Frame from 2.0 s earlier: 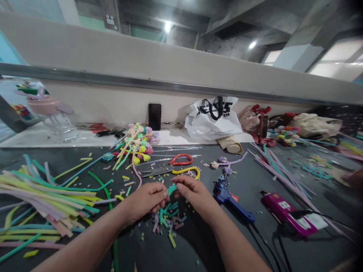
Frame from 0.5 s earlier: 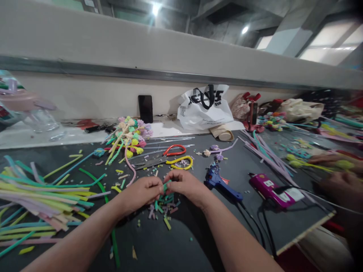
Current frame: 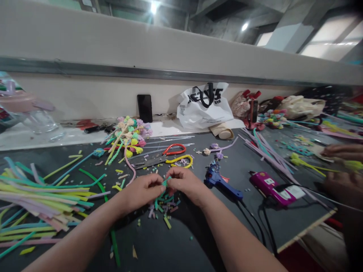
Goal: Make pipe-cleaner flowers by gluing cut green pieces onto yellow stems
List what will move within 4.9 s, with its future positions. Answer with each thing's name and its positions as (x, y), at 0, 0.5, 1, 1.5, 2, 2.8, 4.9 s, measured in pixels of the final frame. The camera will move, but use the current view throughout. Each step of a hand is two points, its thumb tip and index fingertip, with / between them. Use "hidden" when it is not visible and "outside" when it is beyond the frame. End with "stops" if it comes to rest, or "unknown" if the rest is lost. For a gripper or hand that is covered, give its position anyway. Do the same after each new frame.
yellow pipe-cleaner stem with green flower head: (164, 184) (165, 184) (167, 176) (166, 177) (166, 175) (157, 188) (145, 175)
blue hot glue gun: (220, 181) (220, 181) (220, 181) (220, 181) (220, 181) (220, 181) (188, 199)
left hand: (166, 188)/(164, 192) (166, 187)/(166, 195) (167, 179)/(163, 193) (166, 178)/(166, 192) (162, 180)/(162, 188) (158, 184)/(159, 189) (144, 174)/(150, 181)
right hand: (169, 184)/(166, 180) (169, 182)/(168, 181) (172, 178)/(168, 171) (170, 174)/(169, 174) (165, 174)/(166, 173) (163, 181)/(164, 181) (180, 208)/(184, 196)

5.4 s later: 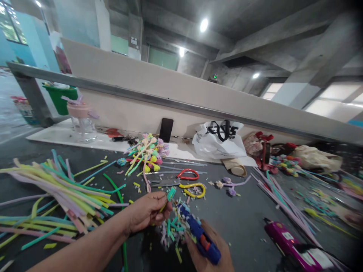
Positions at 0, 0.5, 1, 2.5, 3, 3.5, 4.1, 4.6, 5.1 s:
yellow pipe-cleaner stem with green flower head: (167, 199) (168, 201) (168, 201) (166, 197) (168, 196) (173, 205) (176, 212) stops
blue hot glue gun: (197, 231) (195, 233) (195, 232) (235, 218) stops
left hand: (168, 198)/(169, 208) (169, 198)/(168, 208) (169, 199)/(168, 209) (167, 197)/(169, 206) (170, 197)/(172, 205) (173, 203)/(173, 215) (177, 210)/(178, 225) (178, 217)/(178, 230) (177, 218)/(177, 232)
right hand: (188, 236)/(191, 236) (185, 236)/(188, 239) (186, 235)/(189, 240) (178, 217)/(174, 218) (178, 209)/(182, 210) (185, 203)/(185, 206) (183, 205)/(184, 211) (182, 209)/(183, 214) (184, 206)/(183, 202)

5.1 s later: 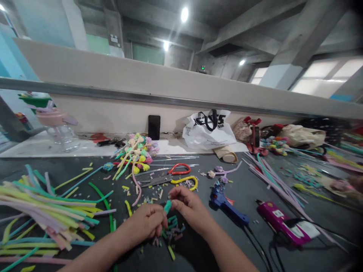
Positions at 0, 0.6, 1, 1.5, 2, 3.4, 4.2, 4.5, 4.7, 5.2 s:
yellow pipe-cleaner stem with green flower head: (167, 209) (167, 213) (165, 208) (167, 206) (168, 204) (169, 202) (147, 211) (151, 219) (156, 213) (156, 216)
short green pipe-cleaner piece: (168, 206) (169, 210) (170, 204) (169, 205) (170, 201) (174, 200) (174, 206) (171, 205) (173, 201) (172, 200)
left hand: (166, 215)/(166, 229) (167, 215)/(165, 231) (163, 213)/(163, 209) (162, 210)/(166, 214) (166, 202)/(163, 208) (170, 197)/(169, 209) (156, 185)/(155, 196) (174, 211)/(168, 219) (174, 207)/(168, 215) (172, 203)/(167, 214)
right hand: (172, 202)/(171, 198) (170, 208)/(169, 207) (173, 202)/(173, 201) (172, 203)/(172, 202) (173, 203)/(171, 194) (178, 198)/(177, 197) (182, 208)/(180, 210) (177, 207)/(174, 209) (177, 205)/(174, 191) (175, 202)/(174, 201)

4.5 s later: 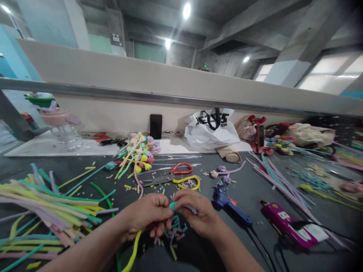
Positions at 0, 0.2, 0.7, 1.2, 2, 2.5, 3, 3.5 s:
yellow pipe-cleaner stem with green flower head: (153, 219) (158, 213) (158, 216) (160, 217) (158, 224) (142, 210) (125, 228) (165, 217)
short green pipe-cleaner piece: (173, 206) (175, 201) (174, 201) (174, 204) (175, 210) (163, 186) (135, 213) (171, 195)
left hand: (176, 212)/(170, 219) (176, 207)/(170, 215) (174, 204)/(169, 215) (174, 205)/(168, 218) (174, 213)/(172, 219) (167, 190)/(164, 198) (126, 233)/(130, 238) (175, 205)/(173, 206)
right hand: (179, 208)/(175, 210) (179, 206)/(176, 191) (177, 203)/(176, 201) (176, 205)/(178, 205) (177, 209)/(177, 208) (178, 205)/(176, 189) (173, 201)/(169, 196) (201, 181)/(195, 172)

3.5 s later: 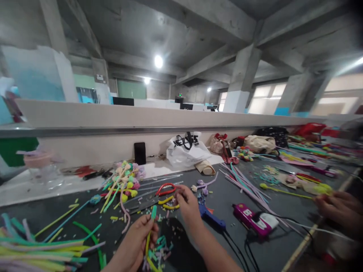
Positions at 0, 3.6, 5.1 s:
yellow pipe-cleaner stem with green flower head: (150, 233) (150, 242) (137, 228)
blue hot glue gun: (210, 216) (191, 238) (202, 217)
short green pipe-cleaner piece: (154, 212) (157, 215) (149, 204)
left hand: (157, 218)/(156, 222) (158, 225)/(156, 230) (147, 212)/(147, 215)
right hand: (178, 194)/(173, 187) (184, 250)/(187, 258) (150, 240)/(148, 244)

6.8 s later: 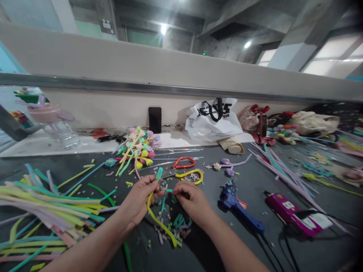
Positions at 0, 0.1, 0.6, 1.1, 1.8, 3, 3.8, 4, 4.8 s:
yellow pipe-cleaner stem with green flower head: (150, 201) (151, 204) (155, 213) (155, 217) (155, 217) (155, 216) (156, 220) (155, 220) (158, 221)
short green pipe-cleaner piece: (159, 174) (162, 175) (172, 187) (173, 193) (173, 196) stops
short green pipe-cleaner piece: (170, 191) (171, 193) (173, 192) (174, 194) (174, 197) stops
left hand: (163, 183)/(160, 184) (164, 183)/(161, 186) (171, 195)/(168, 197) (171, 199)/(171, 200) (174, 198)/(172, 203) (173, 198)/(173, 201) (175, 197)/(172, 205) (176, 197)/(172, 206) (177, 201)/(175, 202)

